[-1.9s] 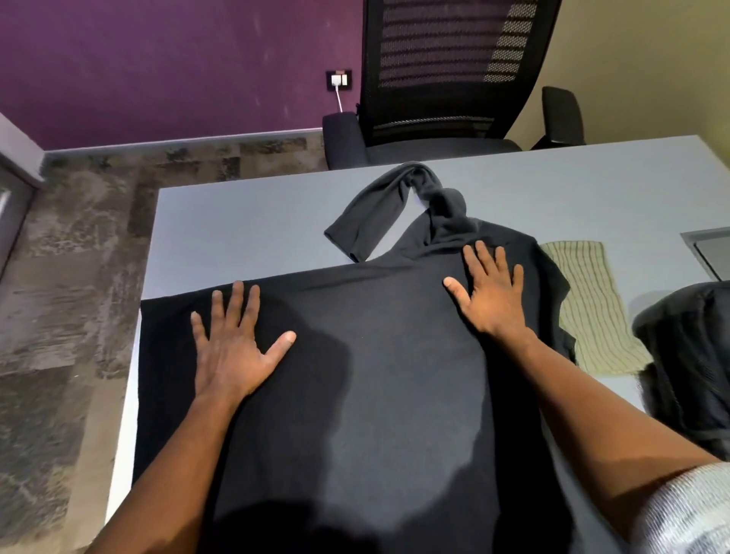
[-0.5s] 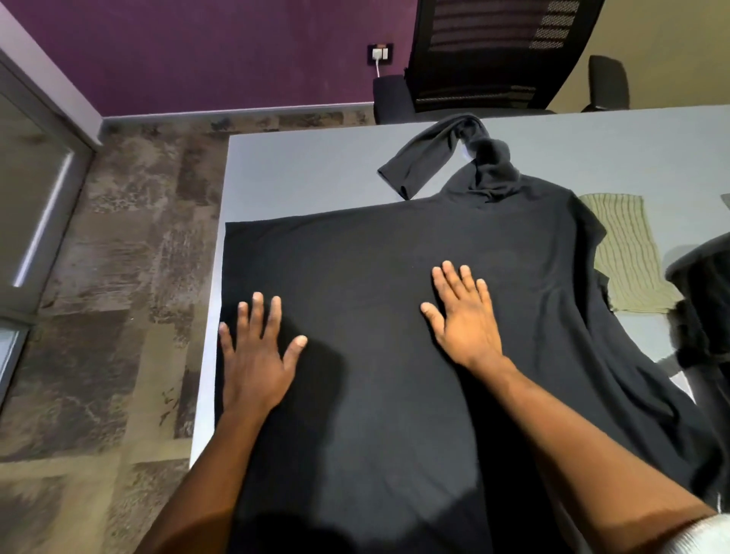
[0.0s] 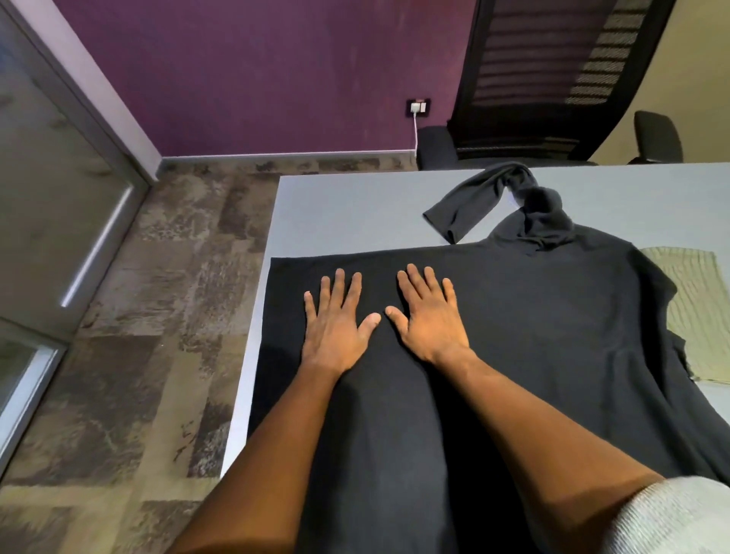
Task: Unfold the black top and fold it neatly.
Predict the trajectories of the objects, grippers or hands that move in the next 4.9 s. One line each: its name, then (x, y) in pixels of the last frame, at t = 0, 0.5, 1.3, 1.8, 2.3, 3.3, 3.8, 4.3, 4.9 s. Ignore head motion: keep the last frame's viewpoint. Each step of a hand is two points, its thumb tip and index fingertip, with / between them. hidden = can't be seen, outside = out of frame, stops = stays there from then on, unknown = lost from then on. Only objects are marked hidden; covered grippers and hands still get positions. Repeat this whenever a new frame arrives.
black long-sleeved top: (468, 394) (468, 394) (468, 394) (468, 394) (468, 394) (468, 394) (468, 394) (444, 413) (437, 417)
left hand: (372, 311)/(351, 274) (322, 279)/(292, 257) (371, 386)/(350, 344) (428, 494)/(395, 434) outside/(335, 507) outside outside outside (618, 543)/(570, 459)
right hand: (390, 306)/(405, 272) (391, 304)/(404, 271) (545, 375)/(559, 338) (469, 472)/(484, 421) outside/(559, 500) outside outside/(649, 506) outside (718, 448)/(725, 436)

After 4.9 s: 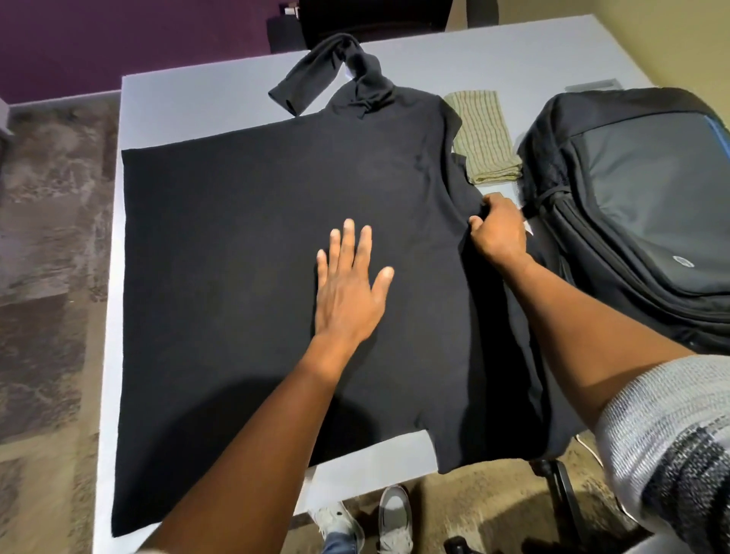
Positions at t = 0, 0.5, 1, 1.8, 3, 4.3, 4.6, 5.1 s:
black long-sleeved top: (314, 268) (304, 270) (307, 268) (326, 268) (329, 273) (307, 223) (309, 216) (307, 214)
left hand: (385, 269)/(361, 232) (434, 244)/(421, 210) (436, 244)/(422, 208) (334, 379)/(316, 333) (152, 508)/(158, 477) (130, 295)/(140, 292) (129, 281)/(145, 275) (124, 272)/(131, 244)
right hand: (474, 217)/(482, 211) (470, 199)/(476, 202) (503, 188)/(504, 178) (407, 384)/(409, 338) (468, 419)/(447, 408) (458, 218)/(439, 211) (436, 187)/(419, 187) (412, 184)/(410, 180)

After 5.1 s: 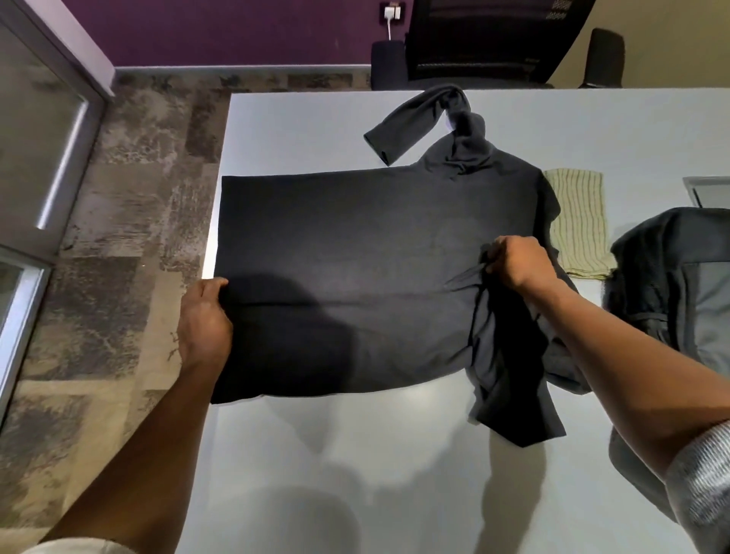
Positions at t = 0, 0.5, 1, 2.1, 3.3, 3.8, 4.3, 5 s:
black long-sleeved top: (382, 274) (385, 275) (385, 275) (385, 275) (407, 273) (405, 272) (404, 271) (397, 270)
left hand: (214, 308)/(223, 282) (368, 346)/(354, 307) (264, 345)/(250, 309) (311, 349)/(297, 311) (544, 378)/(529, 331) (515, 352)/(518, 347) (437, 307)/(456, 300) (437, 354)/(404, 364)
right hand: (494, 268)/(492, 262) (381, 343)/(390, 308) (430, 322)/(450, 292) (393, 336)/(404, 303) (564, 339)/(562, 322) (574, 358)/(573, 336) (493, 366)/(512, 340) (495, 364)/(481, 338)

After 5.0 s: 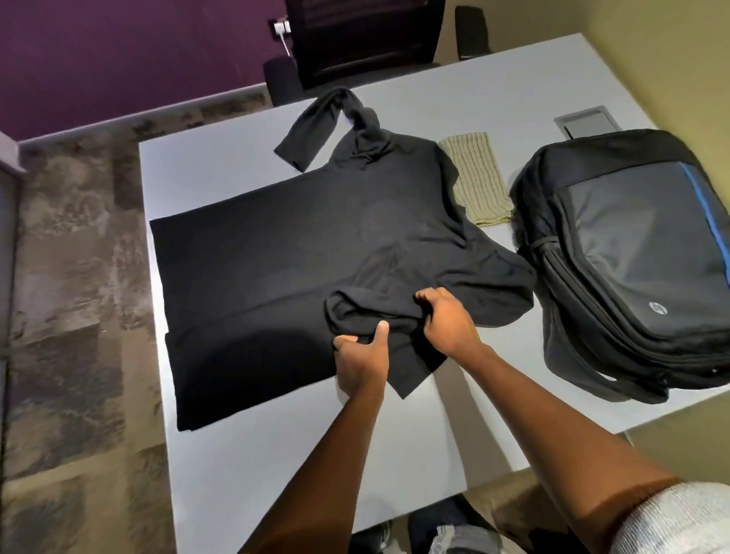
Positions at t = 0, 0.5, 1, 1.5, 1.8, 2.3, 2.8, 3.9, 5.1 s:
left hand: (381, 324)/(358, 342) (354, 314)/(353, 324) (257, 314)/(266, 314) (254, 325)/(243, 326) (270, 311)/(237, 306) (248, 328)/(240, 317) (205, 327)/(210, 319) (215, 328)/(187, 317) (327, 291)/(331, 283)
right hand: (432, 317)/(417, 300) (427, 317)/(416, 301) (422, 314)/(419, 300) (420, 305)/(418, 298) (422, 297)/(418, 292) (421, 291)/(420, 269) (420, 283)/(421, 283) (406, 287)/(415, 281) (411, 335)/(406, 355)

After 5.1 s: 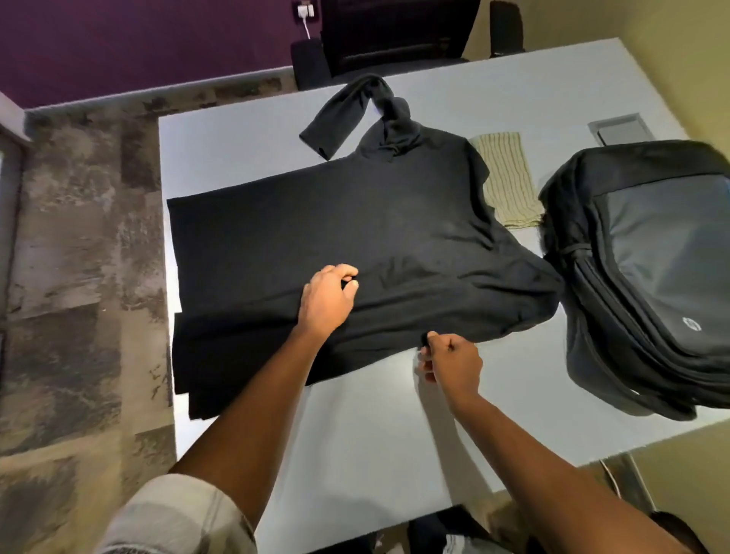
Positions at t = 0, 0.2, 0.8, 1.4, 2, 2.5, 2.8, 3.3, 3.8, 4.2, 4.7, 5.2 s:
left hand: (350, 284)/(355, 276) (388, 261)/(385, 254) (389, 241)/(385, 246) (416, 305)/(399, 268) (333, 328)/(298, 301) (299, 346)/(254, 326) (214, 342)/(170, 333) (192, 340)/(171, 341) (181, 339)/(174, 333) (175, 351)/(167, 344) (182, 326)/(176, 331) (309, 319)/(279, 292)
right hand: (435, 335)/(429, 356) (461, 339)/(452, 355) (498, 331)/(496, 346) (438, 278)/(447, 271) (363, 278)/(357, 264) (353, 262)/(348, 257) (339, 269)/(331, 258) (331, 360)/(335, 352) (336, 348)/(339, 350) (349, 370)/(344, 371) (405, 269)/(415, 258) (320, 325)/(326, 290)

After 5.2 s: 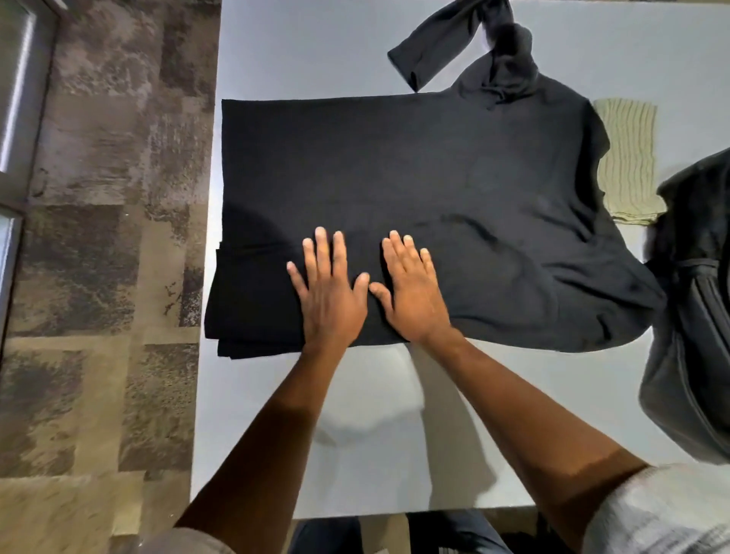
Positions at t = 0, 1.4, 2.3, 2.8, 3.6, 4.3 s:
folded green striped cloth: (627, 159) (627, 159) (635, 149) (653, 143) stops
left hand: (364, 276)/(335, 238) (501, 273)/(487, 228) (560, 229)/(546, 187) (558, 228)/(545, 187) (487, 225)/(479, 195) (378, 261)/(354, 223)
right hand: (375, 285)/(387, 246) (522, 262)/(535, 237) (613, 192)/(604, 199) (604, 185)/(607, 186) (522, 208)/(531, 183) (458, 259)/(468, 224)

